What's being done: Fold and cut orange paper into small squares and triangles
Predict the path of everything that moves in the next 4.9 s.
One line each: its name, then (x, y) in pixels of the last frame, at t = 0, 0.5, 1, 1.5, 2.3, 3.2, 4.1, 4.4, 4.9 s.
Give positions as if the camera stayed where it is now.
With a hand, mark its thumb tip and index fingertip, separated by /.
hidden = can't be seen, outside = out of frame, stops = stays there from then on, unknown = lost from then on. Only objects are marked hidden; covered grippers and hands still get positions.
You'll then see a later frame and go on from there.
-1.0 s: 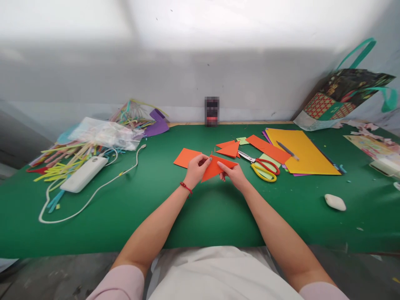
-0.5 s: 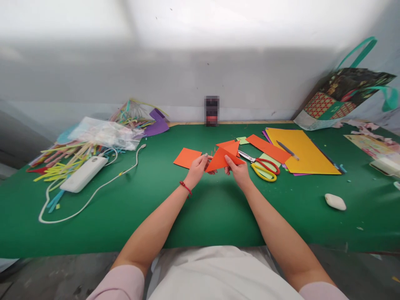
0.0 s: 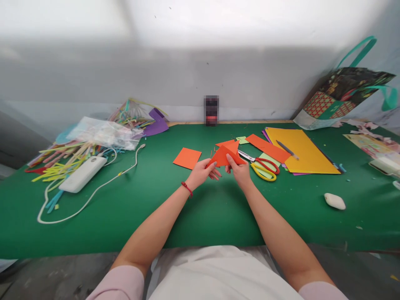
folded orange paper triangle: (223, 157) (223, 158) (224, 158) (223, 159) (219, 160) (214, 166) (217, 156) (223, 148) (231, 146)
left hand: (219, 161)/(218, 167) (217, 159)/(215, 168) (217, 160)/(215, 169) (217, 161)/(216, 161) (215, 162)/(213, 164) (208, 157)/(208, 161) (209, 161)/(206, 166) (192, 147)/(197, 150) (178, 151)/(177, 148)
right hand: (227, 155)/(227, 167) (237, 151)/(230, 166) (246, 149)/(232, 159) (222, 161)/(224, 169) (220, 161)/(220, 165) (227, 155)/(221, 174) (229, 153)/(227, 162) (233, 150)/(233, 157) (238, 149)/(246, 144)

